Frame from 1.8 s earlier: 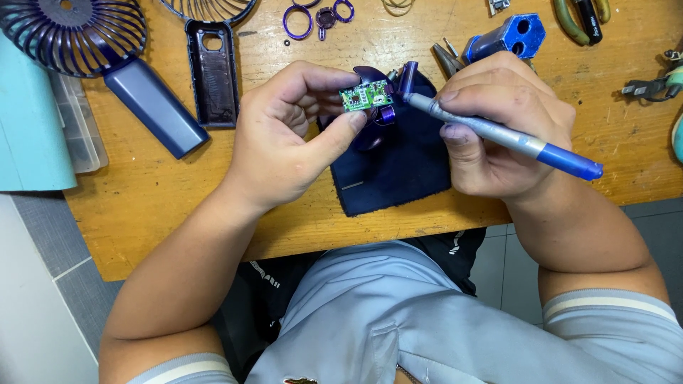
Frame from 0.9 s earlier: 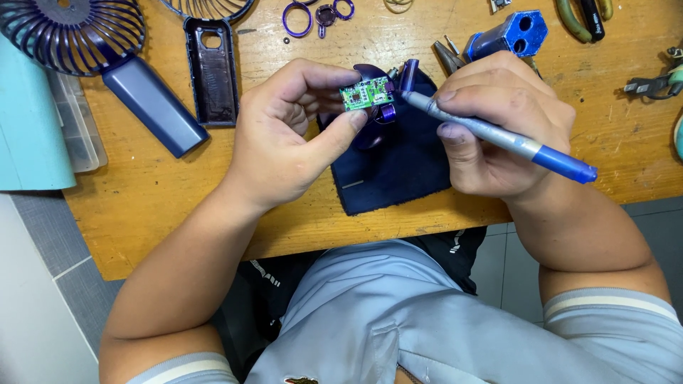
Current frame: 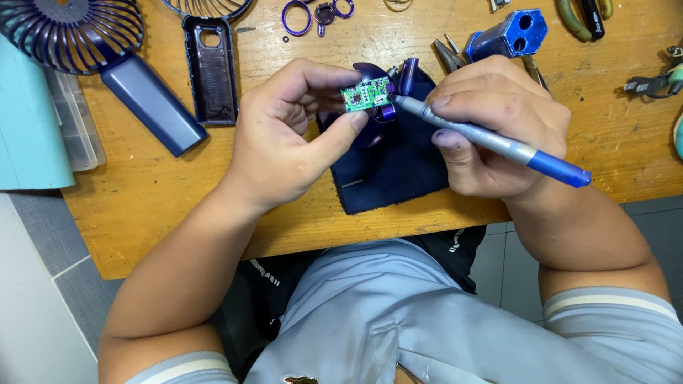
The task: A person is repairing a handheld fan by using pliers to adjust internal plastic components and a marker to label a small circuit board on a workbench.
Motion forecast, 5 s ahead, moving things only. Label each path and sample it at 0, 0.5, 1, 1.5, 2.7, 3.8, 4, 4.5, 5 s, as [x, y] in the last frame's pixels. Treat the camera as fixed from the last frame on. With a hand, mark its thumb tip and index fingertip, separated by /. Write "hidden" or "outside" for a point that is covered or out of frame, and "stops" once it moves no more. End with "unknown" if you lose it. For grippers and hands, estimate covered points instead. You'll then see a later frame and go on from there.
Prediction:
small green circuit board: [367, 94] [368, 94] [387, 110] [389, 110] [384, 108] stops
silver and blue marker: [491, 140] [516, 122] [534, 133] [523, 140] [526, 137] [538, 132] [531, 133] [510, 134] [511, 132]
left hand: [363, 118]/[357, 78] [363, 116]/[356, 77] [363, 113]/[374, 105] [364, 112]/[376, 105] [364, 111]/[373, 100] [368, 116]/[369, 90] stops
right hand: [441, 127]/[437, 107] [456, 101]/[456, 89] [473, 129]/[465, 109] [457, 130]/[456, 113] [464, 122]/[460, 106] [476, 118]/[472, 101] [472, 122]/[468, 100] [451, 124]/[451, 100] [453, 122]/[452, 98]

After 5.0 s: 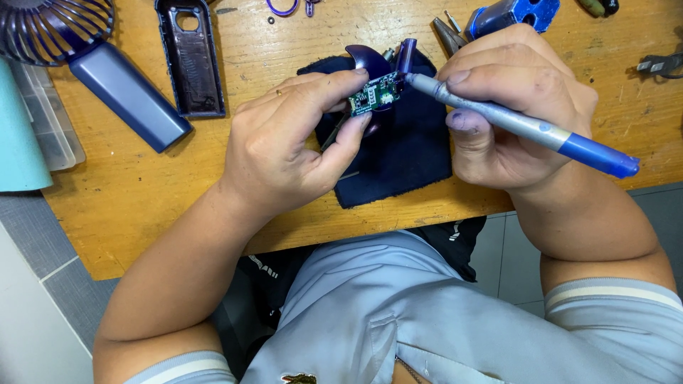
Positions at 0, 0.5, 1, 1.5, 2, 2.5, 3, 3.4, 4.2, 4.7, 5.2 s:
silver and blue marker: [519, 123] [517, 125] [515, 126] [516, 127] [525, 124] [523, 123] [510, 129] [525, 123] [517, 130] [512, 132] [510, 135]
right hand: [454, 112]/[452, 85] [451, 114]/[449, 87] [449, 117]/[445, 88] [449, 120]/[446, 91] [456, 115]/[455, 87] [456, 113]/[453, 87] [450, 118]/[447, 90] [456, 109]/[455, 88] [452, 116]/[449, 90] [450, 120]/[447, 92] [446, 126]/[442, 96]

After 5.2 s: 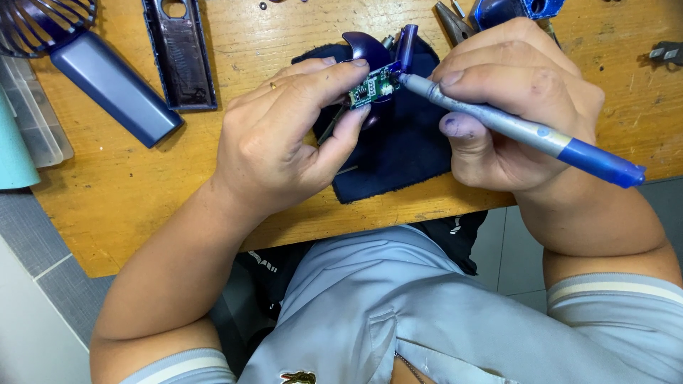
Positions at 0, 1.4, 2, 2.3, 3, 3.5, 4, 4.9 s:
silver and blue marker: [519, 127] [508, 139] [505, 144] [507, 143] [515, 142] [523, 142] [517, 139] [511, 145]
left hand: [363, 103]/[358, 72] [367, 105]/[360, 76] [367, 105]/[360, 77] [367, 105]/[359, 77] [363, 105]/[348, 64] stops
right hand: [449, 118]/[445, 85] [442, 123]/[441, 92] [442, 128]/[436, 97] [442, 125]/[438, 96] [447, 129]/[443, 95] [454, 129]/[450, 98] [447, 124]/[446, 92] [441, 135]/[439, 98]

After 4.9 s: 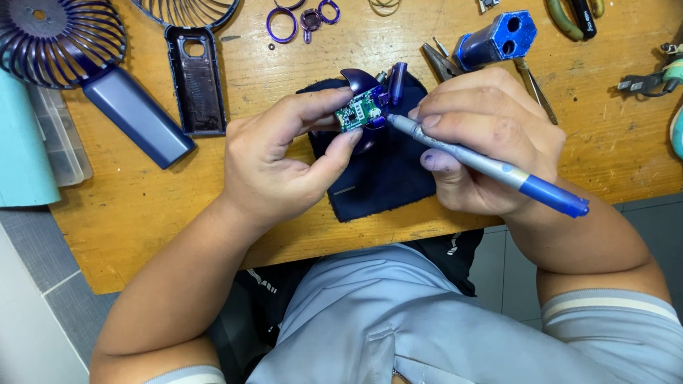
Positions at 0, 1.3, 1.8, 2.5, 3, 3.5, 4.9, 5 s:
small green circuit board: [362, 111] [363, 110] [364, 112] [371, 117] stops
left hand: [356, 132]/[344, 94] [356, 131]/[344, 94] [356, 132]/[347, 97] [359, 132]/[357, 104] stops

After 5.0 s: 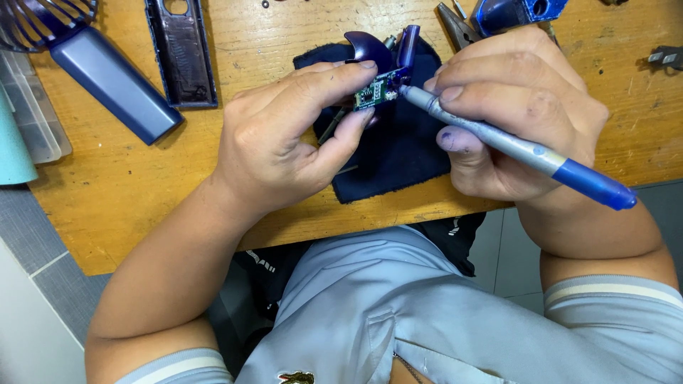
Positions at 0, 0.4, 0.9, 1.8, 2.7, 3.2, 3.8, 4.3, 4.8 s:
silver and blue marker: [515, 145] [523, 141] [523, 134] [509, 142] [505, 147] [504, 149] [512, 144] [510, 146] [496, 156]
right hand: [445, 133]/[445, 98] [455, 129]/[451, 96] [453, 125]/[447, 90] [444, 134]/[442, 96] [442, 139]/[438, 100] [439, 140]/[436, 105] [440, 137]/[436, 105] [440, 140]/[436, 104] [433, 145]/[429, 107]

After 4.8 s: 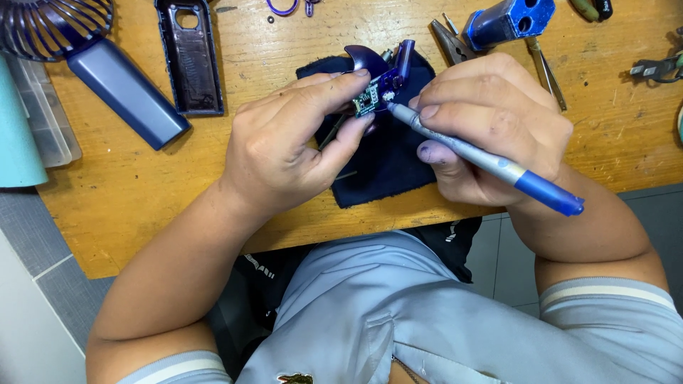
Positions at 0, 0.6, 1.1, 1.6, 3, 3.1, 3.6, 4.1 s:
small green circuit board: [377, 95] [378, 94] [383, 100] [386, 100] [377, 109] [381, 118] [371, 85] [361, 79]
silver and blue marker: [485, 158] [494, 160] [510, 127] [508, 131] [456, 97] [456, 98] [494, 65] [479, 130]
left hand: [367, 113]/[359, 80] [367, 111]/[359, 84] [367, 111]/[372, 93] [368, 112]/[375, 94] [365, 149]/[375, 98] [351, 132]/[378, 105] [352, 97]/[357, 86] [349, 94]/[343, 89]
right hand: [426, 148]/[423, 114] [434, 148]/[436, 115] [440, 119]/[434, 97] [439, 118]/[434, 99] [410, 112]/[430, 78] [411, 115]/[426, 81] [446, 63]/[449, 31] [426, 120]/[424, 90]

